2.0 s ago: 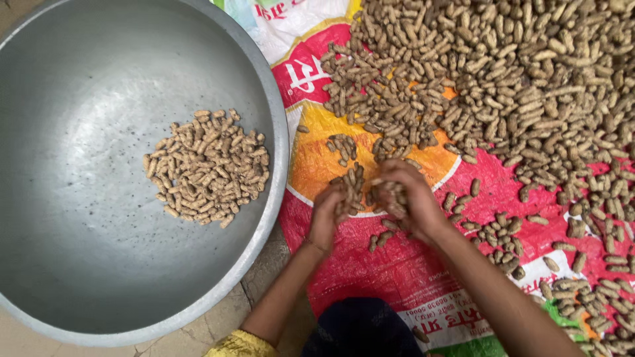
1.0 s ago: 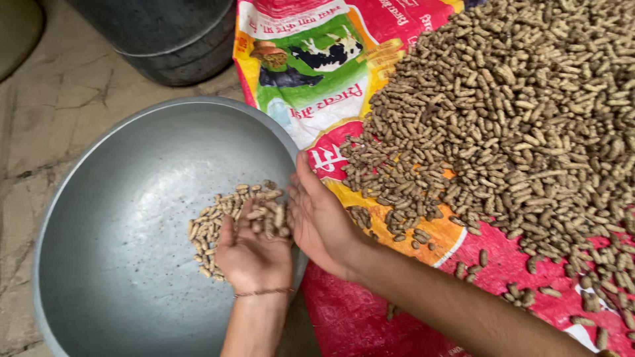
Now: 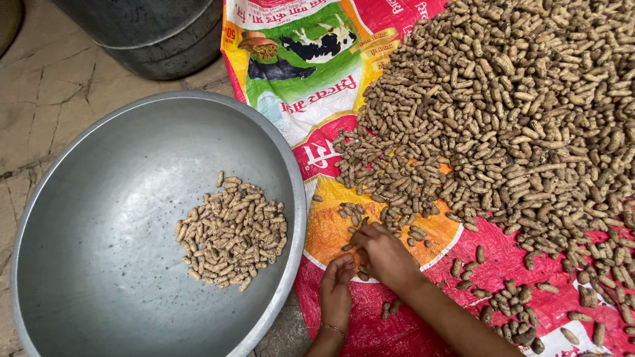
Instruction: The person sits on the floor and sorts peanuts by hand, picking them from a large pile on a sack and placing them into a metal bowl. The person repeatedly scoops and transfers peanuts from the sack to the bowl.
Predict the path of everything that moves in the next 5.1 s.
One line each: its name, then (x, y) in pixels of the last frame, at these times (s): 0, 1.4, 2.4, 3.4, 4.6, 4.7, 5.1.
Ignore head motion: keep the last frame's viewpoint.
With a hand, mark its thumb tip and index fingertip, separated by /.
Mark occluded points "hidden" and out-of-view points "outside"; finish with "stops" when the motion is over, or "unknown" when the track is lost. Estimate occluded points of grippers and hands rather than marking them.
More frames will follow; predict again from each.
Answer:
small handful of peanuts: hidden hidden (342, 266) (335, 283) (341, 287) (341, 286) (336, 289)
left hand: (347, 266)/(351, 257) (343, 255)/(347, 245) (330, 250)/(343, 251) (322, 265)/(338, 257) (332, 269)/(348, 266) stops
right hand: (366, 254)/(356, 245) (336, 221)/(331, 214) (334, 241)/(328, 236) (354, 305)/(352, 291) (380, 260)/(372, 246) (380, 261)/(373, 247) (344, 301)/(340, 283)

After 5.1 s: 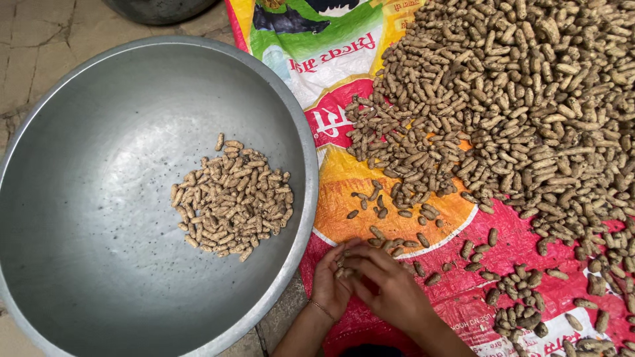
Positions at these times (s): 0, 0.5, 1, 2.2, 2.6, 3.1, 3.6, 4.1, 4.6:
right hand: (353, 280)/(350, 262) (379, 243)/(370, 232) (403, 252)/(394, 239) (392, 248)/(383, 233) (387, 259)/(376, 245) (399, 264)/(389, 249) (448, 250)/(443, 249) (433, 256)/(430, 250) (427, 258)/(423, 243)

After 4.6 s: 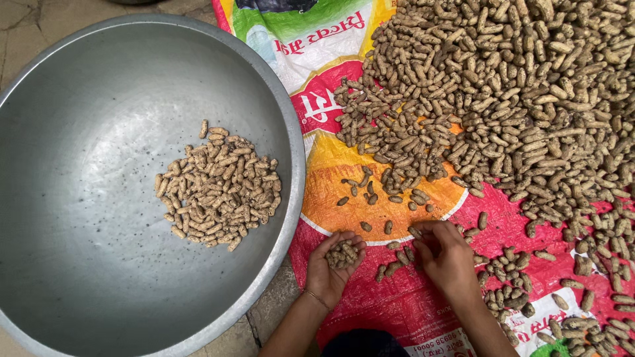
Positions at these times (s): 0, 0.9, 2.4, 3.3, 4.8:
right hand: (418, 244)/(414, 229) (385, 251)/(381, 236) (420, 253)/(414, 238) (414, 264)/(405, 245) (426, 256)/(418, 257)

